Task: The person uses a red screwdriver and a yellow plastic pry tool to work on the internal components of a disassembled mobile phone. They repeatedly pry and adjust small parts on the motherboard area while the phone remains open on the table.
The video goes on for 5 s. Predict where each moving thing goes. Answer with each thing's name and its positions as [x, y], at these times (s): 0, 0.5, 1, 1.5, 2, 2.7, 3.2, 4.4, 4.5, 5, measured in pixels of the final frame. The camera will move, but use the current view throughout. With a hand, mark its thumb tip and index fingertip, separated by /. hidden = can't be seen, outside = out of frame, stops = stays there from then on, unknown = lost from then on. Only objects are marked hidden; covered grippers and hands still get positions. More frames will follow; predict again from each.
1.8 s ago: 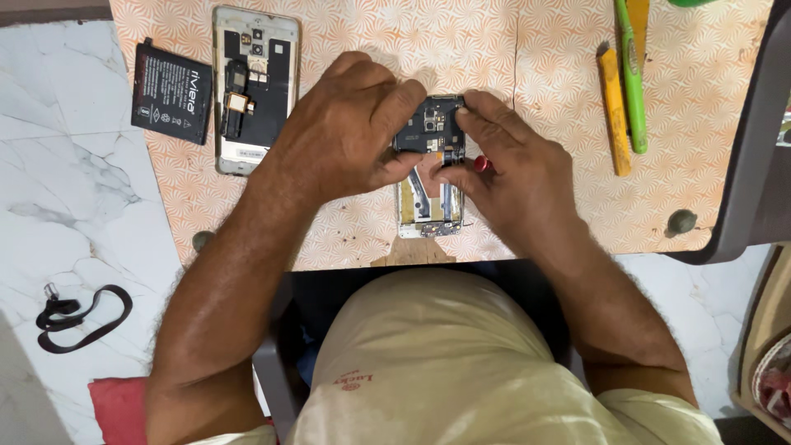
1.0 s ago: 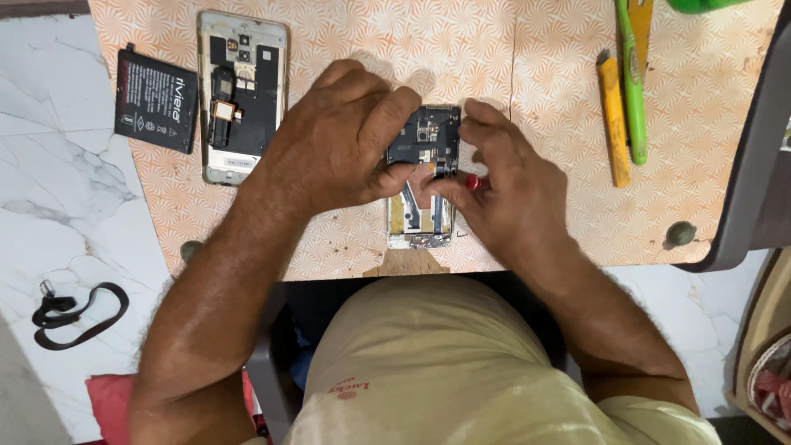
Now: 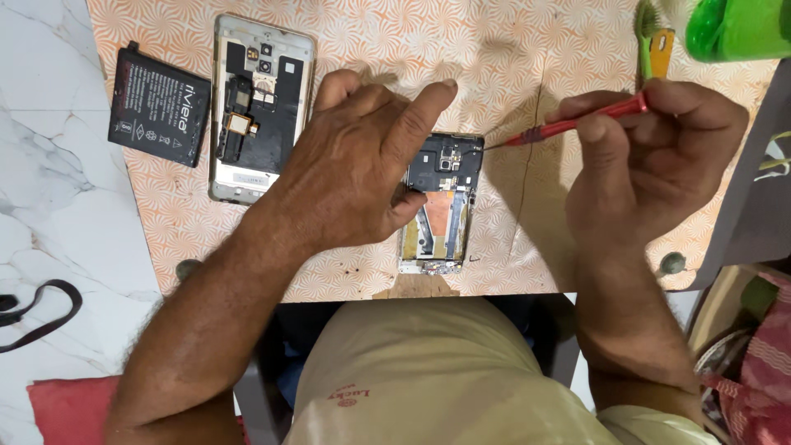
red screwdriver: [569, 125] [544, 124] [511, 121] [553, 119] [557, 116] [555, 121] [554, 122] [541, 136] [542, 141] [534, 169]
left hand: [423, 200]/[444, 83] [427, 199]/[434, 68] [425, 200]/[438, 66] [423, 197]/[440, 66] [425, 199]/[443, 62] [424, 202]/[442, 66] [423, 202]/[441, 64] [431, 203]/[454, 107] [432, 203]/[455, 105] [427, 208]/[461, 119]
right hand: [593, 116]/[651, 107] [573, 116]/[626, 116] [540, 111]/[588, 105] [578, 103]/[632, 96] [586, 106]/[637, 101] [587, 107]/[636, 104] [584, 111]/[636, 100] [531, 119]/[544, 86] [532, 121]/[543, 89] [539, 155]/[534, 111]

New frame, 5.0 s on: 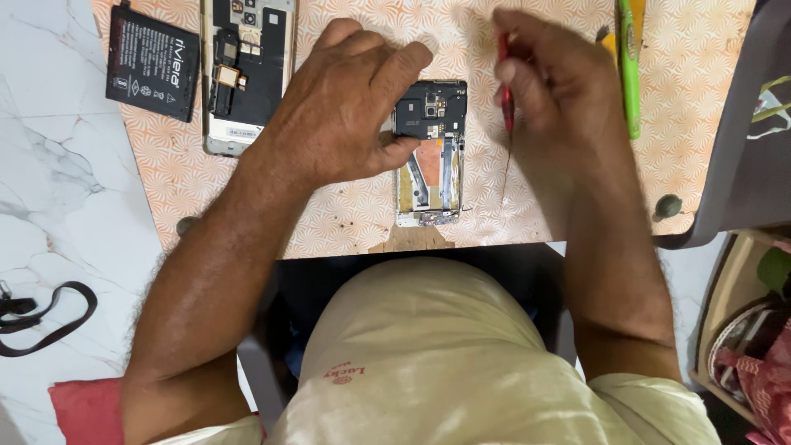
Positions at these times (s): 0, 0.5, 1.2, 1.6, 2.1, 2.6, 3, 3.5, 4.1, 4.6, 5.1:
red screwdriver: [506, 94] [499, 105] [449, 164] [424, 166] [425, 151] [431, 141] [430, 144] [436, 156] [545, 17] [243, 56] [250, 13]
left hand: [410, 153]/[429, 47] [413, 146]/[431, 53] [414, 148]/[428, 46] [417, 148]/[423, 36] [428, 140]/[417, 46] unknown
right hand: [508, 79]/[499, 34] [459, 137]/[466, 75] [436, 150]/[427, 123] [421, 162]/[416, 118] [424, 147]/[415, 94] [432, 141]/[414, 81] [422, 147]/[413, 82] [430, 150]/[409, 99] [474, 61]/outside [270, 76]/[201, 20] [255, 57]/[208, 4]

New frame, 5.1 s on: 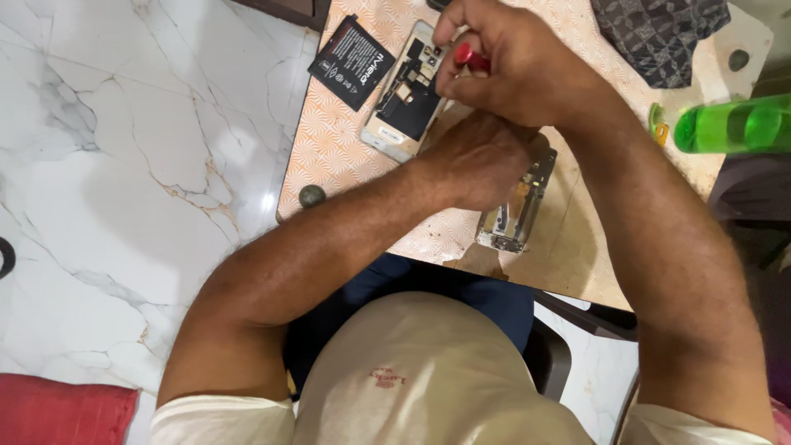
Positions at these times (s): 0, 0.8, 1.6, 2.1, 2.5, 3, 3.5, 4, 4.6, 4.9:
red screwdriver: [471, 59] [555, 199] [530, 193] [507, 178] [493, 169] [497, 168] [499, 157] [491, 158] stops
open phone chassis with motherboard: [518, 198] [527, 198] [520, 195] [512, 192] [509, 194] [515, 188] [503, 209] [505, 211] [504, 220] [507, 220]
left hand: [506, 160]/[526, 151] [507, 173]/[533, 157] [502, 172]/[524, 141] [492, 195]/[482, 172] [489, 193]/[480, 177] [486, 188]/[474, 183] [487, 191]/[477, 181] [488, 194]/[478, 183] [490, 199]/[479, 188] [499, 197]/[488, 181]
right hand: [450, 87]/[444, 42] [533, 200]/[537, 179] [529, 193]/[533, 177] [505, 189]/[504, 153] [494, 171]/[491, 132] [496, 165]/[504, 137] [494, 161]/[505, 135] [490, 172]/[503, 161] [489, 177]/[506, 172] [484, 175]/[497, 173]

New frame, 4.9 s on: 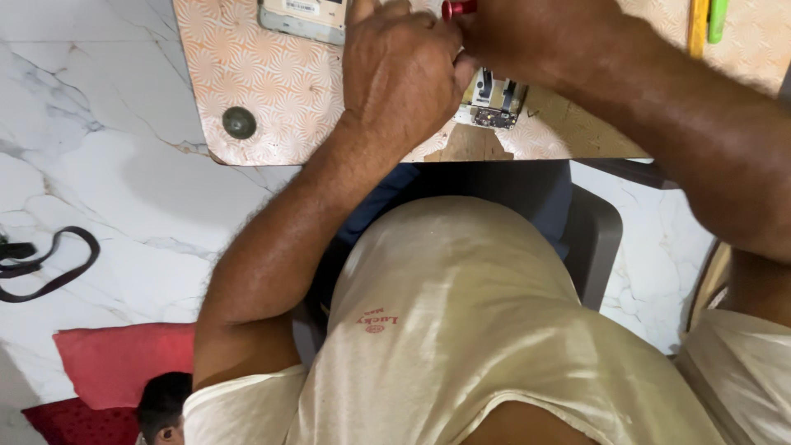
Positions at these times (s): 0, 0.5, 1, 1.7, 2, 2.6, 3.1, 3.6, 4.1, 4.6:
red screwdriver: [457, 9] outside outside outside outside outside outside outside outside outside
open phone chassis with motherboard: [494, 90] [502, 58] [497, 58] [501, 55] [500, 57] [497, 61] [493, 62] [495, 51] [502, 50] [500, 42]
left hand: [476, 59]/[455, 40] [484, 62]/[448, 49] [481, 63]/[443, 52] [477, 65]/[437, 59] [476, 62]/[437, 58] [475, 68]/[437, 61] [472, 66]/[434, 61] [470, 60]/[438, 56] stops
right hand: [454, 33]/[474, 26] [497, 17]/[505, 2] [481, 10]/outside [496, 4]/outside [499, 0]/outside [491, 21]/outside [490, 17]/outside [509, 20]/outside [530, 18]/outside [533, 24]/outside

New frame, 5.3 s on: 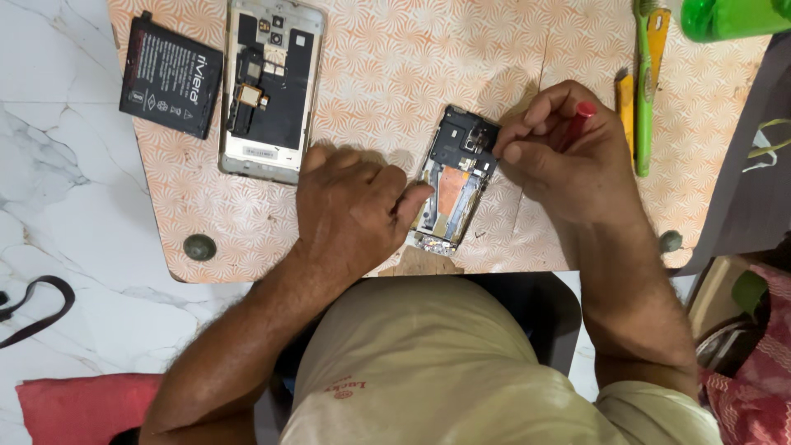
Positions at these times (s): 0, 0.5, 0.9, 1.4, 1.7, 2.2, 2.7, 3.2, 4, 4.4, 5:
red screwdriver: [575, 126] [582, 127] [579, 129] [582, 120] [580, 120] [590, 121] [596, 125] [599, 122] [620, 126] [620, 125] [669, 126]
left hand: [428, 190]/[394, 196] [429, 195]/[393, 197] [426, 195]/[409, 166] [421, 193]/[409, 163] [420, 195]/[409, 163] [426, 196]/[429, 162] [426, 199]/[419, 182] [427, 198]/[416, 180] [397, 172]/[390, 163] [385, 170]/[375, 153] [364, 168]/[360, 157]
right hand: [514, 149]/[534, 124] [527, 147]/[542, 134] [524, 150]/[535, 134] [548, 144]/[548, 127] [551, 142]/[548, 129] [560, 142]/[557, 128] [563, 144]/[562, 132] [568, 142]/[565, 129] [588, 139]/[586, 124] [589, 136]/[588, 125] [710, 93]/[677, 106]

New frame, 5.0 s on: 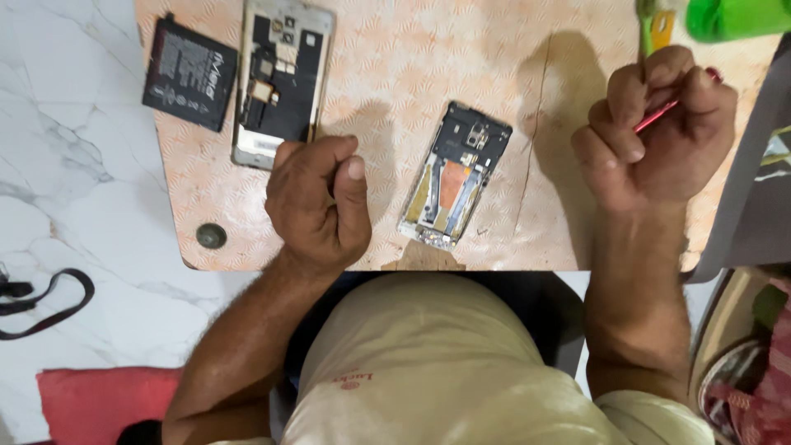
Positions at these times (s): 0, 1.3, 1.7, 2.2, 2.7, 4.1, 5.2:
red screwdriver: [661, 110] [589, 55] [569, 117] [553, 75] [527, 152] [547, 126] [505, 154]
open phone chassis with motherboard: [455, 176] [455, 176] [455, 176] [455, 176] [446, 177] [441, 191] [430, 196]
left hand: [356, 155]/[352, 144] [347, 148]/[347, 138] [352, 150]/[352, 140] [355, 154]/[355, 145] [363, 156]/[360, 144] [383, 207]/[368, 207] [383, 252]/[364, 214]
right hand: [701, 75]/[666, 89] [583, 55]/[581, 14] [567, 115]/[546, 87] [555, 81]/[551, 34] [489, 187]/[514, 110] [497, 153]/[521, 126] [474, 170]/[488, 138]

